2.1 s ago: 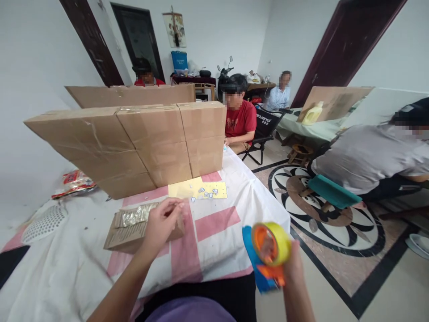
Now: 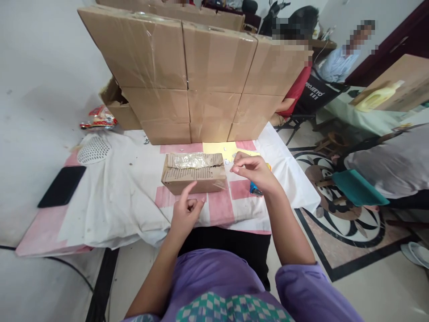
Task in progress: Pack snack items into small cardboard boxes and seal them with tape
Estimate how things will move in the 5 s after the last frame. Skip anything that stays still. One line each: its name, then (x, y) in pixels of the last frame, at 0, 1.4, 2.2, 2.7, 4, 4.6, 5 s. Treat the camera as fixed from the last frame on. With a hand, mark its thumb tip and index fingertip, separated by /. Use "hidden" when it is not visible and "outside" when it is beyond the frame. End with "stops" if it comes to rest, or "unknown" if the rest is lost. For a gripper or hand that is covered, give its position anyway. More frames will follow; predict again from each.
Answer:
small cardboard box with printed flap: (194, 173) (196, 171) (314, 148) (280, 132) (276, 132) stops
small cardboard box with tape-covered flaps: (122, 106) (122, 106) (122, 106) (122, 106) (115, 97) (108, 102) (114, 164)
left hand: (203, 198)/(196, 181) (208, 189)/(208, 180) (222, 218)/(232, 204) unknown
right hand: (232, 167)/(232, 171) (225, 187)/(225, 158) (306, 168)/(342, 164) (272, 142)/(295, 139) (199, 181)/(198, 170) (200, 182)/(197, 170) (204, 178)/(202, 168)

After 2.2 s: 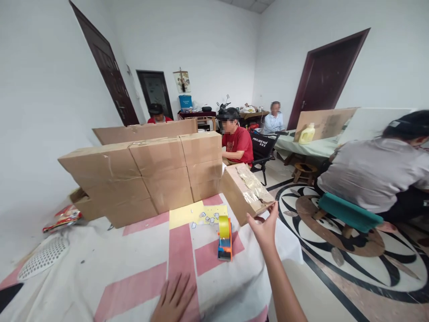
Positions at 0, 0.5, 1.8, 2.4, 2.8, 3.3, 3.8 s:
orange and blue tape dispenser with yellow roll: (225, 237) (225, 237) (225, 237) (225, 237) (225, 237) (225, 237) (204, 233)
small cardboard box with printed flap: (247, 192) (233, 182) stops
small cardboard box with tape-covered flaps: (87, 204) (87, 204) (81, 196) (69, 203) (36, 273) (126, 292) (136, 272)
right hand: (246, 213)/(275, 200) (229, 193)/(248, 184) (160, 261)/(159, 245) (160, 261)/(158, 246) (161, 255)/(160, 242) (162, 273)/(168, 230) (206, 241)/(205, 227)

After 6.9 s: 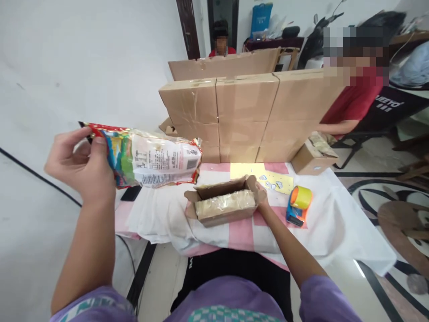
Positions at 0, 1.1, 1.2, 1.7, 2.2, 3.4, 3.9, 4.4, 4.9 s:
small cardboard box with tape-covered flaps: hidden (230, 209) (227, 211) (224, 212) (227, 207) (226, 203) (228, 203) (229, 204) (229, 200)
colorful snack bag: (146, 157) (228, 185) (222, 190) (221, 190) (230, 177) (224, 197) (228, 197) (228, 197) hidden
left hand: (102, 140)/(91, 131) (214, 219)/(219, 219) (216, 224)/(221, 223) (217, 223)/(222, 221) (217, 222)/(223, 221) (211, 200)/(214, 194) (211, 224)/(210, 192) (219, 228)/(217, 195) (216, 191)/(215, 191)

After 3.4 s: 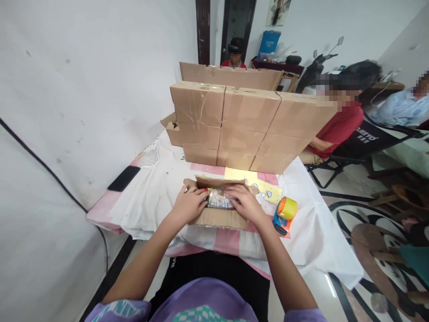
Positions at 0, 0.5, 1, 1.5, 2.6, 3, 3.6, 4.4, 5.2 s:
orange and blue tape dispenser with yellow roll: (285, 216) (285, 216) (285, 216) (285, 216) (285, 216) (285, 216) (286, 219) (276, 234) (285, 229)
left hand: (204, 200)/(208, 195) (202, 223)/(204, 192) (208, 228)/(210, 195) (211, 191)/(210, 191) (230, 214)/(235, 202) (227, 214)/(234, 203) (225, 210)/(227, 199) (226, 218)/(229, 212) (264, 263)/(257, 272)
right hand: (232, 199)/(226, 194) (244, 202)/(238, 194) (240, 202)/(239, 191) (250, 193)/(239, 188) (240, 204)/(248, 186) (240, 206)/(247, 186) (299, 214)/(298, 209) (290, 225)/(278, 221) (317, 222)/(296, 219)

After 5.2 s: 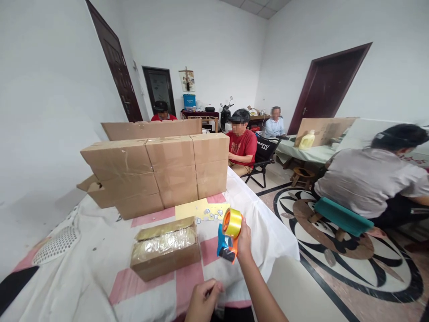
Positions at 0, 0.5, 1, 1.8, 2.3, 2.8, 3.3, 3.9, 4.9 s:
orange and blue tape dispenser with yellow roll: (229, 234) (236, 245) (243, 255) (220, 230) stops
small cardboard box with tape-covered flaps: (166, 249) (166, 249) (166, 249) (166, 249) (166, 249) (167, 244) (170, 242) (168, 246) (224, 201)
strip of clear tape: hidden hidden (169, 282) (167, 275) (178, 255) (159, 234) (169, 233) (172, 235) hidden

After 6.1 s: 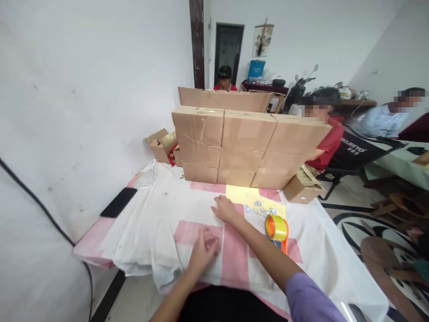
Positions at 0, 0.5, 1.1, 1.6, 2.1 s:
small open cardboard box: (161, 146) (149, 147) (129, 149) (199, 236) (223, 244)
right hand: (213, 207)/(214, 201) (195, 207)/(196, 198) (197, 201)/(198, 195) (232, 208)/(227, 201) (239, 242)/(239, 222)

